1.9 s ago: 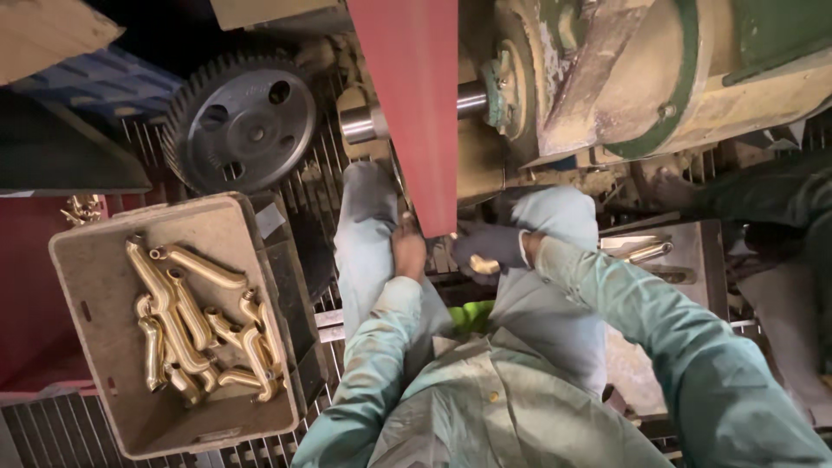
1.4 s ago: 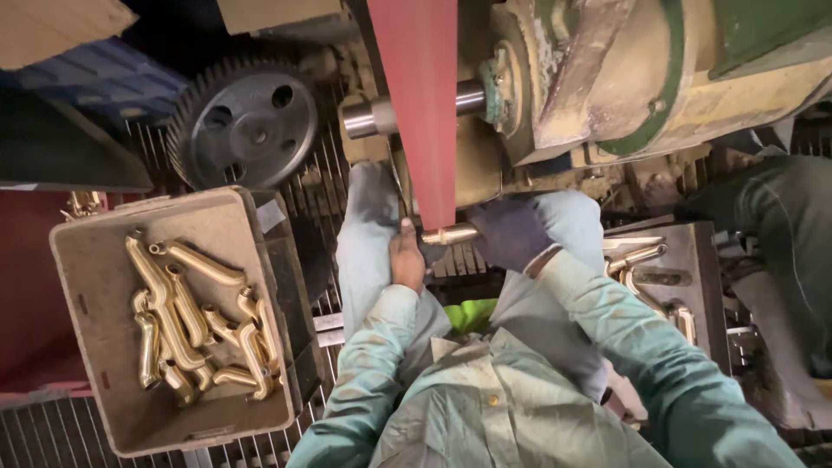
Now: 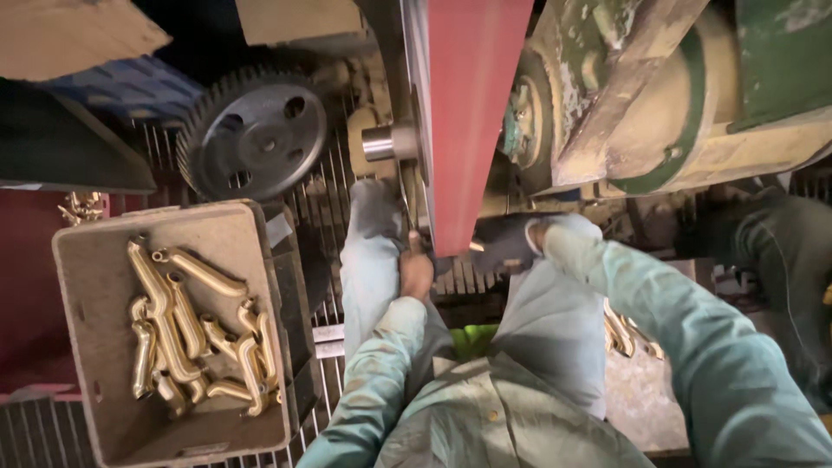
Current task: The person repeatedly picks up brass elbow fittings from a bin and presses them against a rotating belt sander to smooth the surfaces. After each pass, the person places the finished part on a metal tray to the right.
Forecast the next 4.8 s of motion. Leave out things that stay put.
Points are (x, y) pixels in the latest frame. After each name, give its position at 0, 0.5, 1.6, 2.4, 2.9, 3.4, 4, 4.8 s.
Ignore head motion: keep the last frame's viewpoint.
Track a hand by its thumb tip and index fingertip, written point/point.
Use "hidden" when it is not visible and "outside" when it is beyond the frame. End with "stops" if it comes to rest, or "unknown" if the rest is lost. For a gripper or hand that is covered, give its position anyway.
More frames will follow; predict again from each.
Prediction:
curved brass elbow fitting: (471, 246) (459, 249) (453, 260) (459, 271) (469, 308) (502, 303) (502, 293) (472, 299)
small dark grey pad: (442, 265) (443, 267) (438, 272) (431, 279) (437, 284) (386, 288) (396, 289) (449, 298)
left hand: (413, 232)/(433, 254) (411, 234)/(435, 251) (403, 237)/(422, 249) (406, 244)/(414, 252) (417, 250)/(428, 264) (362, 265)/(390, 270) (390, 272)/(403, 269) (471, 295)/(464, 287)
right hand: (476, 268)/(477, 257) (479, 252)/(476, 238) (473, 274)/(480, 251) (476, 299)/(483, 278) (477, 352)/(489, 308) (492, 329)/(507, 299) (489, 318)/(509, 286) (475, 333)/(489, 295)

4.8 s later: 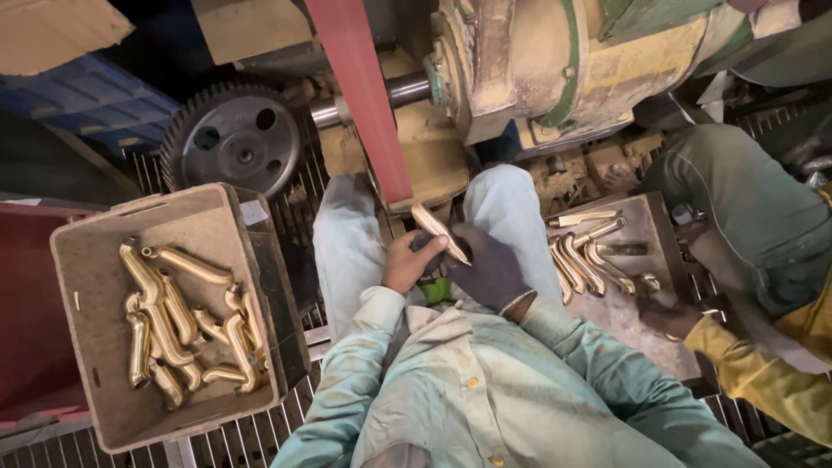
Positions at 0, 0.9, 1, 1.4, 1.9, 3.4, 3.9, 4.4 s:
curved brass elbow fitting: (438, 233) (480, 204) (501, 200) (593, 224) (590, 260) (627, 298) stops
curved brass elbow fitting: (192, 265) (192, 265) (192, 265) (192, 265) (192, 265) (192, 265) (192, 265) (208, 272)
small dark grey pad: (426, 248) (421, 254) (429, 256) (435, 264) (437, 265) (400, 243) (246, 282) (286, 276)
left hand: (444, 241)/(440, 238) (437, 254)/(430, 247) (441, 262)/(432, 249) (451, 276)/(439, 266) (453, 276)/(442, 265) (419, 248)/(414, 235) (264, 263)/(259, 263) (237, 273)/(231, 290)
right hand: (447, 265)/(455, 229) (478, 238)/(481, 216) (499, 231)/(498, 213) (582, 239)/(580, 234) (587, 284)/(606, 274) (468, 244)/(464, 227) (458, 250)/(456, 230) (455, 256)/(453, 237)

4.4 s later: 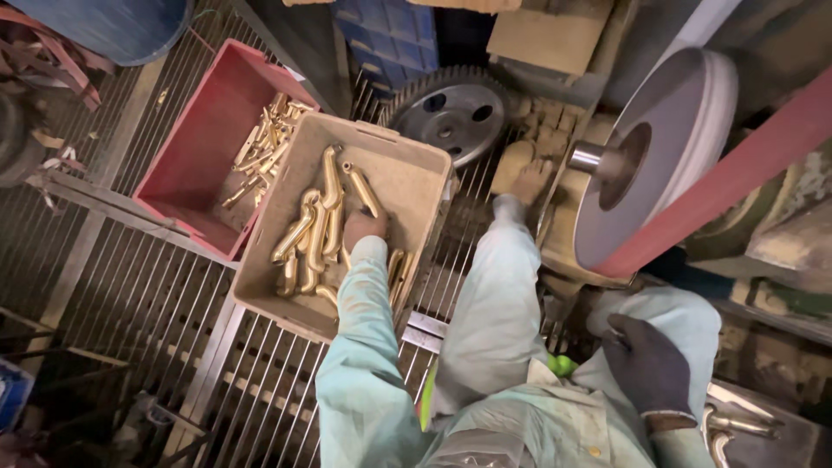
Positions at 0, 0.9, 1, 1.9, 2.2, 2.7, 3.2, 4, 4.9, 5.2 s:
curved brass elbow fitting: (365, 194) (551, 279) (577, 296) (614, 320) (618, 318) (629, 313) (619, 307) (611, 306) (607, 305) (603, 292)
small dark grey pad: (449, 247) (529, 288) (555, 303) (545, 285) (550, 296) (557, 297) (552, 294) (562, 297) (569, 301) hidden
left hand: (383, 210)/(366, 218) (555, 306)/(559, 283) (581, 325)/(588, 299) (563, 283)/(566, 278) (569, 268)/(575, 280) (573, 270)/(581, 277) (563, 267)/(575, 270) (571, 264)/(586, 271) (585, 268)/(601, 280) (578, 264)/(593, 276)
right hand: (606, 336)/(612, 318) (587, 340)/(587, 310) (593, 346)/(595, 313) (626, 350)/(644, 330) (630, 354)/(650, 331) (649, 349)/(662, 327) (638, 346)/(652, 321) (619, 351)/(644, 321) (633, 331)/(603, 324) (636, 317)/(610, 309)

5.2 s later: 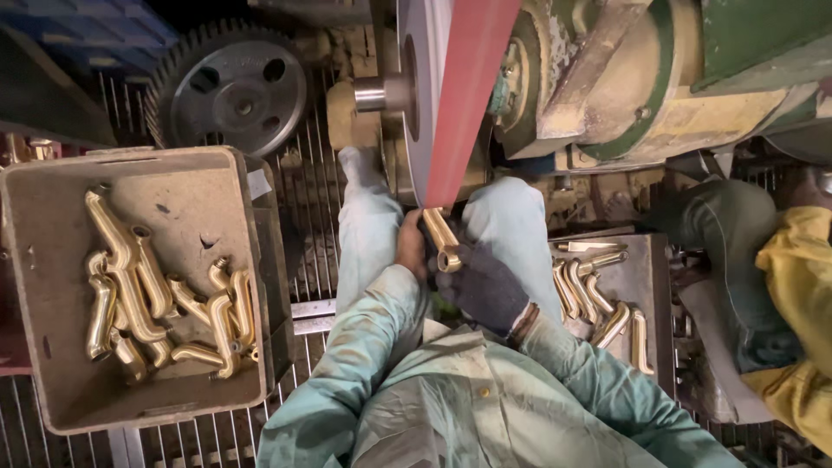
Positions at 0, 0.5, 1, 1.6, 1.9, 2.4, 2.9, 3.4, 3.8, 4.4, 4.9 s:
left hand: (422, 207)/(440, 211) (417, 206)/(437, 212) (410, 200)/(431, 202) (411, 187)/(430, 191) (413, 184)/(431, 183) (436, 205)/(431, 201) (430, 205)/(429, 204) (406, 203)/(424, 213) (410, 197)/(428, 203) stops
right hand: (472, 249)/(450, 251) (458, 234)/(439, 236) (458, 218)/(434, 213) (453, 218)/(438, 221) (449, 216)/(439, 221) (429, 238)/(425, 227) (424, 254)/(421, 241) (444, 271)/(438, 262) (441, 220)/(429, 224) (423, 228)/(425, 226) (438, 212)/(432, 216)

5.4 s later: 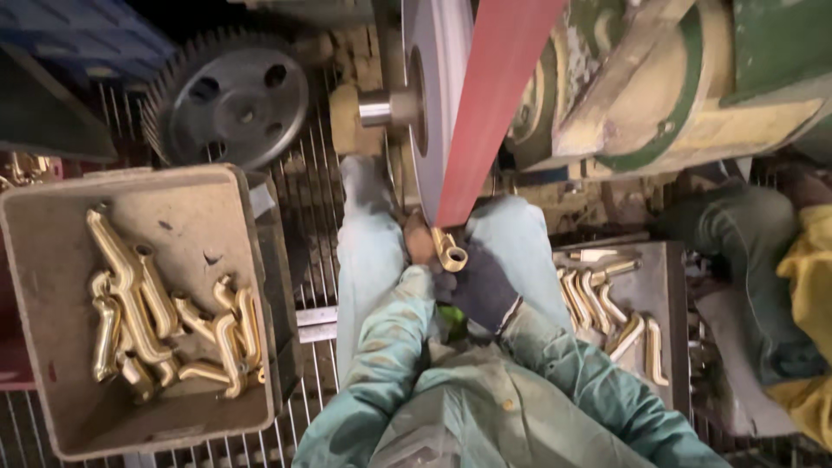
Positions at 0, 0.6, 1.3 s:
right hand: (455, 250)/(445, 250) (454, 250)/(445, 253) (441, 275)/(438, 263)

